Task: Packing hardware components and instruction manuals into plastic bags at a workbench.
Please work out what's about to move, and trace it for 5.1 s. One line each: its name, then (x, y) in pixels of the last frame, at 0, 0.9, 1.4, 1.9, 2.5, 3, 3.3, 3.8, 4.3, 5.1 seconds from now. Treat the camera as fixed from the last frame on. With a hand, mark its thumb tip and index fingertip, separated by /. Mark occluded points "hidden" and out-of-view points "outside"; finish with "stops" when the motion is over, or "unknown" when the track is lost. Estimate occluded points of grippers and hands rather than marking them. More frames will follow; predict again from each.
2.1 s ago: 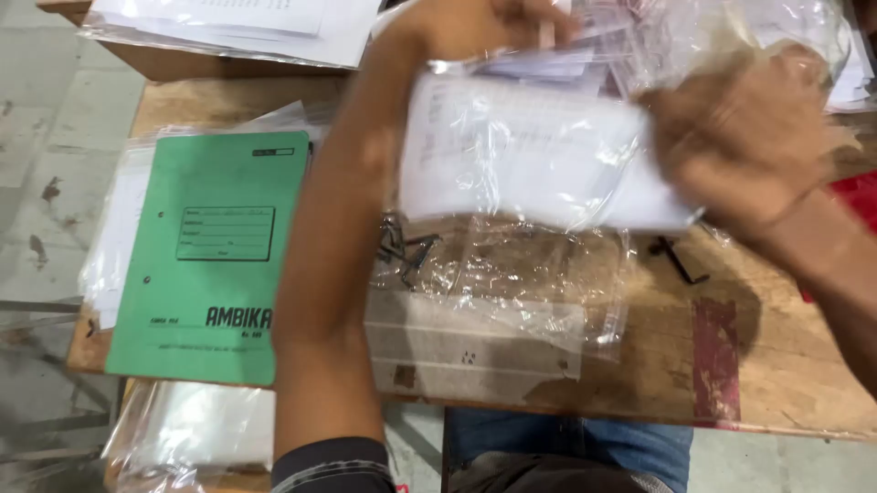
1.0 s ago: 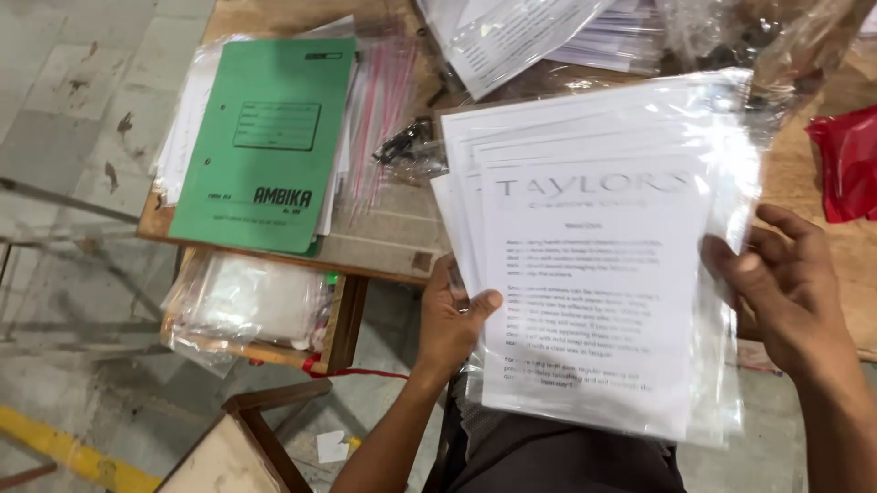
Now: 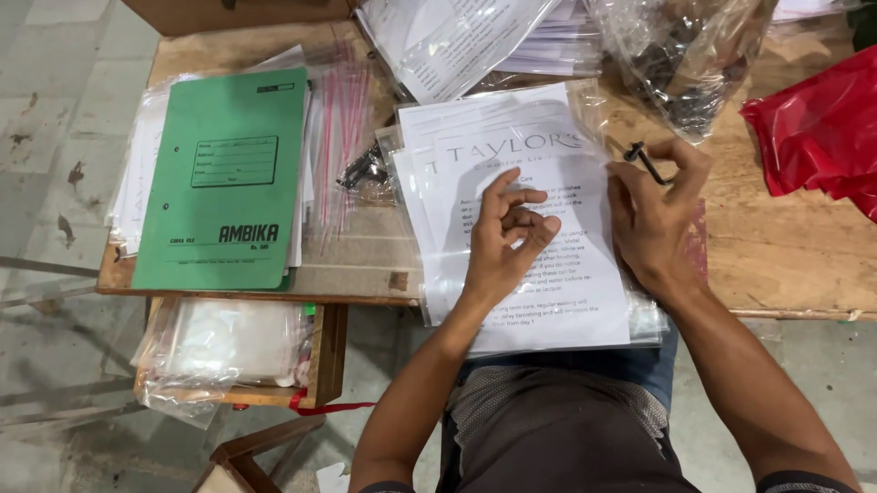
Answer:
stack of bagged Taylor's instruction sheets: (521, 222) (525, 230) (519, 238) (526, 238) (523, 237) (520, 236) (518, 234) (518, 232) (524, 235) (528, 239)
left hand: (556, 224)/(526, 175) (546, 242)/(545, 217) (567, 255)/(551, 239) (536, 253)/(541, 238) (534, 250)/(542, 233) (546, 246)/(529, 206) (543, 245)/(542, 223) (543, 242)/(536, 220) (520, 251)/(532, 226) (527, 249)/(541, 210)
right hand: (616, 178)/(618, 168) (588, 138)/(590, 103) (600, 259)/(577, 252) (600, 125)/(602, 95) (616, 140)/(621, 123) (578, 249)/(559, 220) (582, 120)/(583, 78) (575, 186)/(571, 182) (577, 110)/(573, 71) (588, 269)/(570, 268)

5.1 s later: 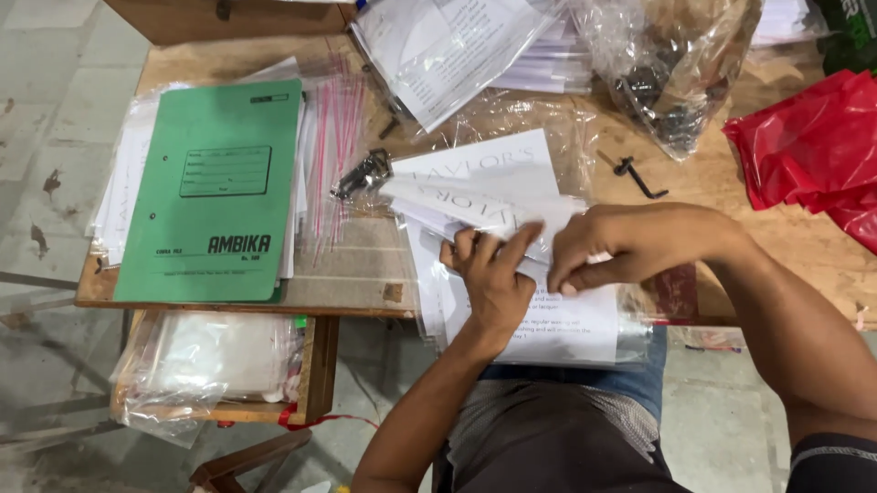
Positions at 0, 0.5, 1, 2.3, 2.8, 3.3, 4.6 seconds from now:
stack of bagged Taylor's instruction sheets: (518, 253) (516, 270) (542, 277) hidden hidden hidden hidden
single instruction sheet in clear bag: (445, 52) (445, 52) (445, 52) (445, 52) (445, 52) (445, 52) (473, 20)
thick pile of bagged manuals: (545, 62) (545, 62) (545, 62) (545, 62) (545, 62) (545, 62) (502, 77)
left hand: (517, 263)/(530, 225) (514, 269)/(532, 245) (512, 200)/(492, 191) (421, 220)/(393, 200) (441, 215)/(422, 191) (441, 204)/(422, 173) (451, 75)/(445, 24)
right hand: (576, 280)/(559, 280) (558, 200)/(547, 191) (614, 286)/(584, 213) unknown

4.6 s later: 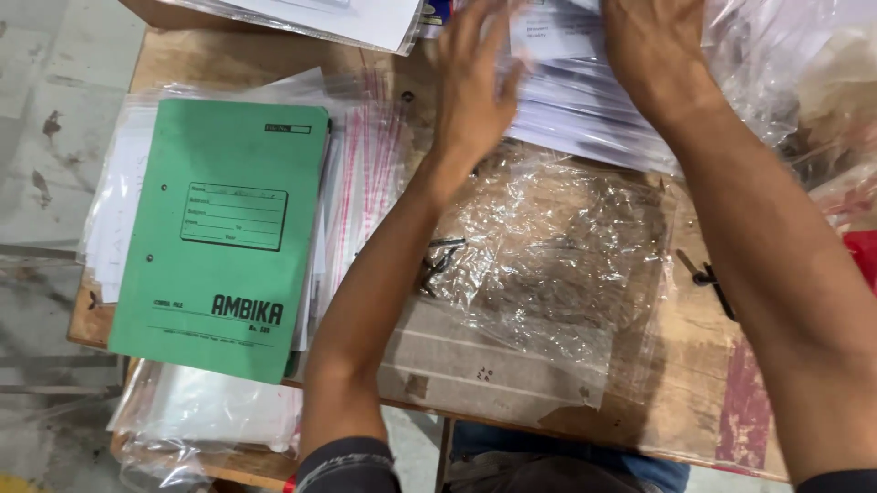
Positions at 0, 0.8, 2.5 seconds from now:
single instruction sheet in clear bag: (565, 27) (593, 46) (605, 1)
thick pile of bagged manuals: (582, 99) (583, 75) (583, 68)
left hand: (506, 68)/(510, 0) (568, 83)/(600, 18) (528, 341)/(527, 302)

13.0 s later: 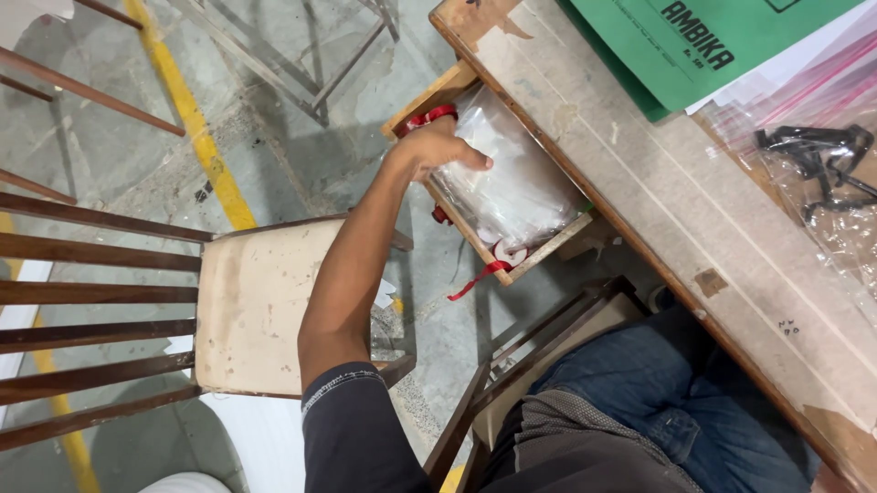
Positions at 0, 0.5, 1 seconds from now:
pack of empty clear plastic bags: (507, 175) (454, 202) (410, 264)
left hand: (486, 164)/(474, 140) (401, 232)/(405, 200) (339, 331)/(333, 283)

